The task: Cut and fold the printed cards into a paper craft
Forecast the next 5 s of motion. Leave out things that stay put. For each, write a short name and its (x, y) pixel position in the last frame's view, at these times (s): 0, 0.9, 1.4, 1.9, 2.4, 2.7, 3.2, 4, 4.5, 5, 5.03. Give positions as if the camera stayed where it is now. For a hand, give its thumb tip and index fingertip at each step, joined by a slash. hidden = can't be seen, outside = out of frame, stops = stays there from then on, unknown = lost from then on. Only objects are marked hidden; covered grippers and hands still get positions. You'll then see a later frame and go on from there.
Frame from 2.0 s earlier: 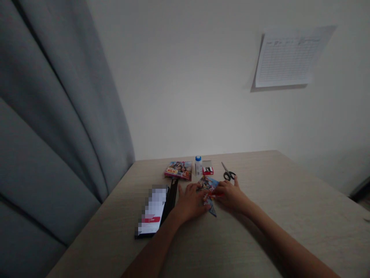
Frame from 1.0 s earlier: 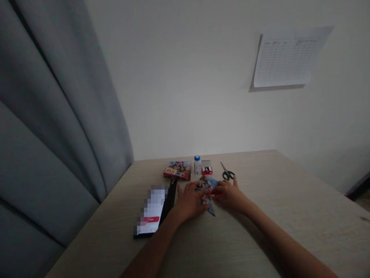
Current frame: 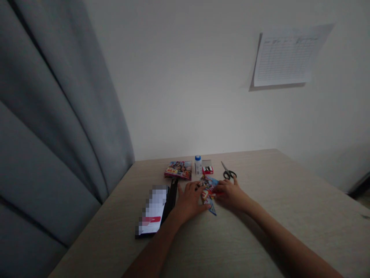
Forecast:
folded colorful printed card: (208, 193) (208, 196) (212, 199) (209, 198) stops
left hand: (210, 208)/(206, 187) (200, 206)/(204, 188) (196, 195)/(197, 181) (199, 193)/(199, 188) (201, 191)/(198, 190) (202, 194)/(199, 190) stops
right hand: (216, 197)/(213, 194) (224, 195)/(212, 193) (224, 197)/(215, 196) (219, 199)/(216, 195) (217, 198)/(209, 194) (217, 198)/(209, 194) (216, 197)/(207, 193) (217, 196)/(208, 188) (215, 196)/(206, 190) (216, 196)/(206, 185) (216, 196)/(206, 185)

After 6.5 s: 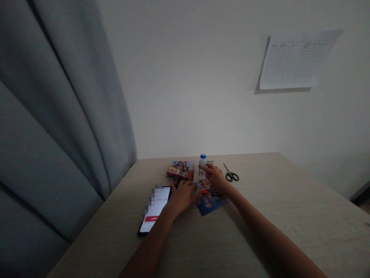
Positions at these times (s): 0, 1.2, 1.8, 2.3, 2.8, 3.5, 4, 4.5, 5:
glue bottle with blue cap: (203, 165) (221, 170) (216, 177) (214, 178) (216, 177) (213, 178) (225, 167) (221, 169) (219, 168)
left hand: (201, 193)/(198, 189) (206, 196)/(202, 188) (207, 197)/(205, 189) (207, 197)/(204, 189) (207, 198)/(204, 189) (207, 200)/(204, 189) (207, 200)/(204, 189) (208, 200)/(205, 189) (206, 203)/(203, 190)
right hand: (208, 175)/(199, 166) (218, 173)/(222, 177) (212, 181)/(219, 183) (212, 185)/(216, 185) (213, 182)/(216, 182) (212, 187)/(215, 185) (220, 172)/(220, 168) (221, 175)/(220, 160) (221, 172)/(219, 163)

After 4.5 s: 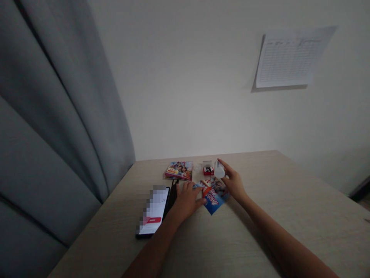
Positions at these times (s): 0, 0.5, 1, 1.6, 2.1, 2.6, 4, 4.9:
folded colorful printed card: (212, 195) (212, 197) (209, 199) (207, 198) (207, 198) stops
glue bottle with blue cap: (219, 169) (217, 168) (209, 169) (202, 171) (201, 168) (197, 166) stops
right hand: (219, 174)/(218, 160) (219, 171)/(217, 162) (210, 175)/(205, 169) (208, 180)/(198, 171) (207, 183)/(200, 179) (205, 183)/(200, 177) (213, 206)/(211, 198) (213, 202)/(209, 196)

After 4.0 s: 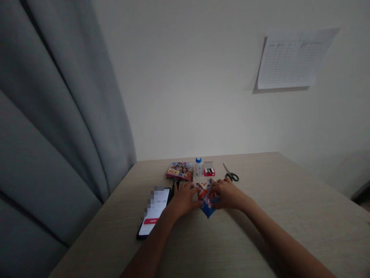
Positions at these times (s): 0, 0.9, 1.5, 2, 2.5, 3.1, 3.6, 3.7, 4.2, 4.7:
right hand: (215, 207)/(212, 199) (214, 203)/(210, 197) (212, 194)/(212, 197) (214, 192)/(212, 187) (211, 194)/(209, 192) stops

